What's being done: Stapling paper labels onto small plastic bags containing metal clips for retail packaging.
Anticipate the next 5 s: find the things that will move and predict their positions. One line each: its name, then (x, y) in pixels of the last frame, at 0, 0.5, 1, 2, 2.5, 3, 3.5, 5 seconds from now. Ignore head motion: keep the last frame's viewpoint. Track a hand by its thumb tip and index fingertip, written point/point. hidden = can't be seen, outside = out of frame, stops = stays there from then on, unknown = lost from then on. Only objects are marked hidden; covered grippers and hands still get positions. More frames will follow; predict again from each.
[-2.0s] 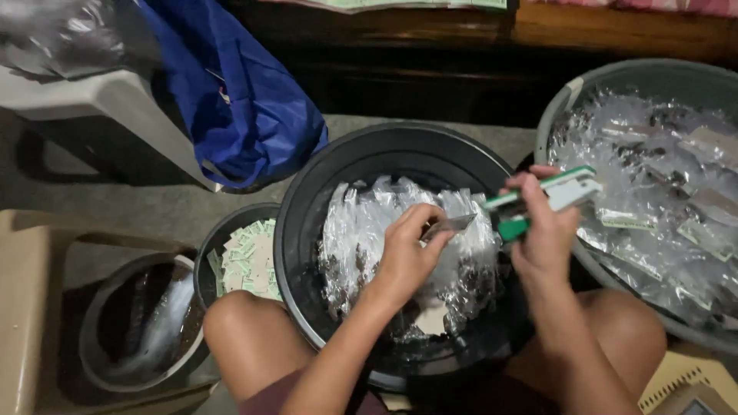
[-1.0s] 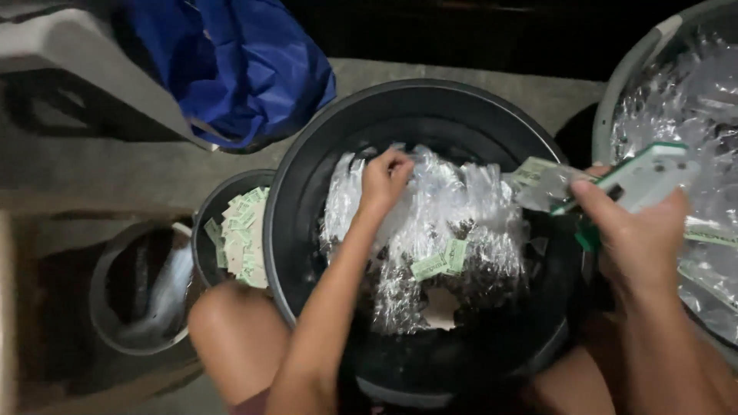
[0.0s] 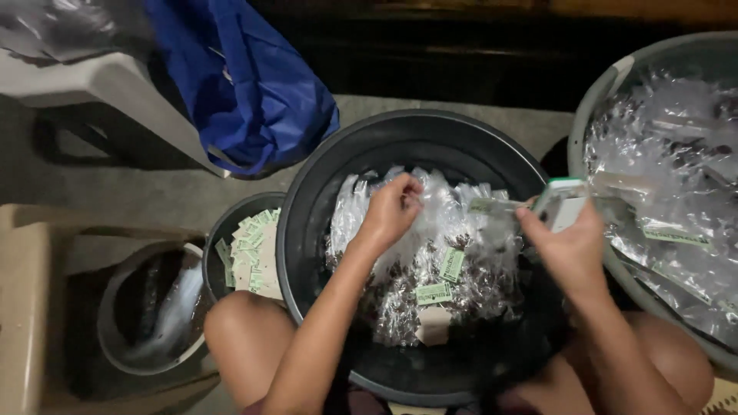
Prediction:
green and white stapler: (560, 205) (532, 218) (549, 209) (610, 221) (488, 199) (549, 214) (602, 209) (537, 230)
green label with bunch of small plastic bags: (496, 217) (477, 217) (476, 224) (474, 242) (456, 261) (483, 236) (526, 200) (463, 256)
small clear plastic bag of clips: (415, 202) (439, 186) (448, 222) hidden hidden hidden hidden hidden
left hand: (414, 206)/(420, 196) (433, 175)/(430, 160) (456, 221)/(428, 187) (459, 236)/(457, 229) (462, 252)/(451, 241) (451, 234)/(450, 217) (400, 227)/(381, 237) (454, 249)/(469, 259)
right hand: (521, 212)/(546, 203) (495, 218)/(524, 214) (496, 215)/(525, 208) (580, 193)/(597, 187) (466, 185)/(475, 201) (511, 230)/(534, 225) (557, 209)/(584, 200) (470, 241)/(499, 220)

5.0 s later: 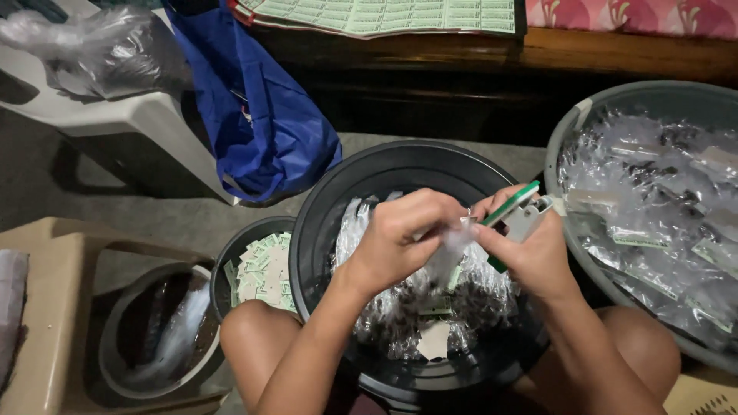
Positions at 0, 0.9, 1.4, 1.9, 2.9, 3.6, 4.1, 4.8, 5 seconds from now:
green and white stapler: (517, 216) (482, 196) (472, 206) (509, 233) (510, 250) (620, 200) outside (665, 180) (607, 198)
green label with bunch of small plastic bags: (459, 236) (445, 251) (444, 260) (452, 240) (460, 251) (549, 261) hidden hidden hidden
left hand: (452, 228)/(464, 231) (456, 251)/(445, 232) (450, 254)/(439, 243) (452, 242)/(424, 218) (464, 265)/(468, 218) (465, 333)/(464, 331) (418, 320)/(428, 311) (408, 296)/(412, 290) (419, 307)/(429, 297)
right hand: (464, 228)/(487, 211) (467, 179)/(473, 202) (451, 195)/(465, 215) (474, 239)/(487, 234) (482, 258)/(492, 251) (592, 220)/(607, 193) outside (544, 297)/(552, 297) (569, 205)/(589, 199)

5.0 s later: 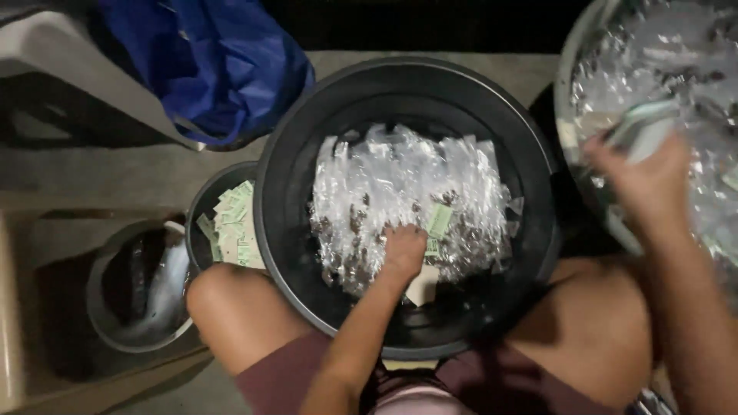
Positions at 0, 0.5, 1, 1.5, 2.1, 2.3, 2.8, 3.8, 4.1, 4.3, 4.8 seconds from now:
green and white stapler: (640, 130) (477, 170) (549, 140) (502, 160) (514, 157) (534, 173) (504, 151) (564, 135) (553, 142) (512, 155) (468, 158)
green label with bunch of small plastic bags: (429, 246) (433, 192) (488, 150) (459, 163) (436, 171) (463, 200) (456, 197) (492, 150) (485, 158) (462, 168) (426, 161)
small clear plastic bag of clips: hidden hidden hidden (393, 137) (442, 177) hidden hidden hidden hidden hidden hidden
small clear plastic bag of clips: hidden hidden hidden hidden hidden hidden hidden hidden (377, 166) (372, 147) (401, 152)
left hand: (411, 257)/(421, 244) (425, 205)/(429, 173) (381, 186)/(380, 187) (394, 152)/(390, 152) (436, 179)/(420, 138) (451, 210)/(470, 199) (461, 208)/(455, 194) (386, 186)/(379, 187) (381, 171)/(376, 178) (381, 156)/(374, 157) (395, 155)/(391, 148)
right hand: (589, 142)/(615, 132) (455, 195)/(468, 169) (510, 152)/(533, 151) (480, 177)/(496, 156) (461, 177)/(486, 152) (480, 192)/(506, 168) (486, 136)/(487, 154) (521, 147)/(528, 143) (509, 156)/(523, 146) (481, 171)/(502, 152) (449, 168)/(464, 161)

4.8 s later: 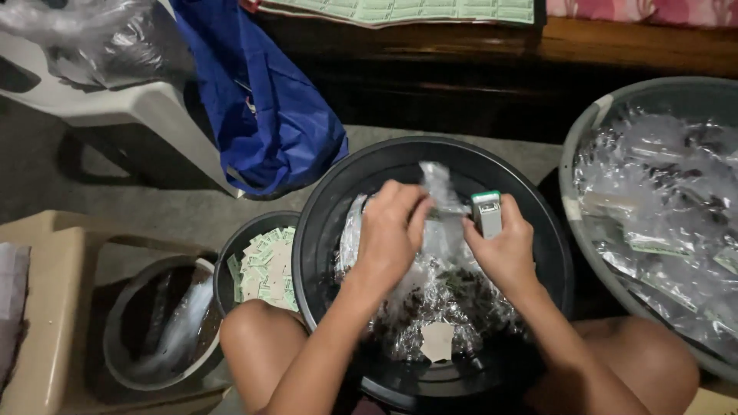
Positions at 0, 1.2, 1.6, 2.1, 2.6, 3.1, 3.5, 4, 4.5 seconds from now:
green and white stapler: (487, 214) (553, 216) (492, 226) (548, 222) (576, 215) (545, 223) (502, 228) (510, 208) (533, 232)
green label with bunch of small plastic bags: (450, 216) (464, 239) (465, 268) (492, 227) (514, 213) (488, 228) (457, 224) (457, 215) (475, 249)
small clear plastic bag of clips: hidden hidden hidden hidden hidden (402, 212) (437, 193) (472, 207) hidden
left hand: (430, 203)/(428, 198) (456, 247)/(448, 229) (472, 272)/(467, 263) (425, 206)/(430, 192) (399, 259)/(400, 257) (395, 221)/(404, 217) (426, 198)/(419, 193) (463, 242)/(456, 221) (470, 243)/(486, 246)
right hand: (470, 222)/(483, 216) (514, 201)/(527, 208) (473, 214)/(484, 232) (517, 231)/(539, 226) (538, 219)/(553, 211) (513, 232)/(522, 224) (473, 239)/(489, 228) (471, 219)/(491, 204) (481, 243)/(502, 226)

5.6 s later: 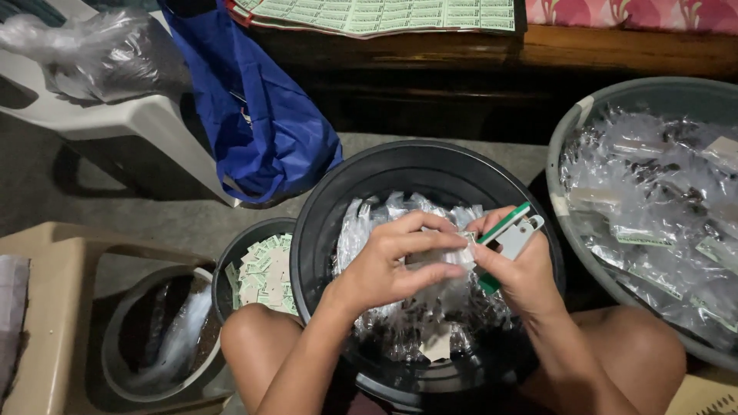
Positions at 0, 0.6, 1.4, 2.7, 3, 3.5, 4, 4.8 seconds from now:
green and white stapler: (507, 236) (541, 214) (507, 201) (479, 217) (464, 226) (500, 257) (473, 261) (507, 258)
green label with bunch of small plastic bags: (454, 251) (446, 246) (448, 249) (448, 261) (444, 273) (452, 259) (442, 258) (458, 272)
left hand: (460, 267)/(465, 248) (460, 250)/(448, 241) (451, 259)/(437, 246) (457, 262)/(437, 238) (456, 278)/(438, 251) (448, 262)/(424, 239) (443, 283)/(421, 232) (454, 277)/(462, 258)
right hand: (467, 245)/(488, 232) (514, 191)/(517, 202) (489, 186)/(495, 201) (468, 203)/(468, 218) (448, 211)/(458, 228) (467, 268)/(483, 260) (455, 269)/(466, 257) (474, 271)/(485, 264)

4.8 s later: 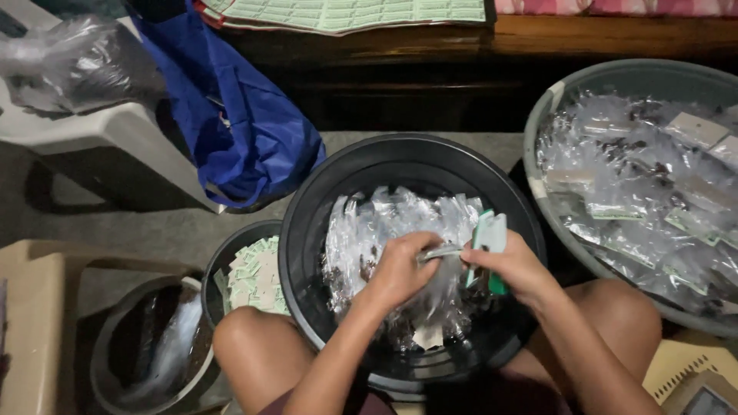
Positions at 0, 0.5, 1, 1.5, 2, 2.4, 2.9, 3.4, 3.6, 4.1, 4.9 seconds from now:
green and white stapler: (488, 242) (535, 214) (700, 76) (619, 188) (450, 303) (435, 332) (447, 362) (447, 372) (446, 372) (490, 216) (564, 183)
green label with bunch of small plastic bags: (442, 259) (489, 262) (687, 52) hidden hidden hidden hidden hidden hidden hidden hidden
green paper label: hidden (436, 255) (436, 255) (436, 255) (436, 255) (436, 255) (436, 255) (436, 255) (436, 255) (440, 249) (447, 237)
left hand: (438, 265)/(444, 246) (473, 305)/(473, 291) (439, 311)/(447, 296) (465, 279)/(455, 260) (411, 245)/(402, 261) (407, 251)/(385, 274) (439, 280)/(420, 305) (435, 287)/(438, 309) (434, 286)/(423, 311) (448, 225)/(449, 216) (442, 229)/(437, 231)
right hand: (457, 256)/(467, 249) (519, 233)/(524, 208) (701, 103)/(722, 89) (603, 181)/(599, 200) (458, 319)/(453, 288) (431, 325)/(422, 324) (432, 308)/(417, 338) (426, 316)/(414, 329) (426, 316)/(416, 332) (518, 231)/(498, 216) (536, 192)/(541, 182)

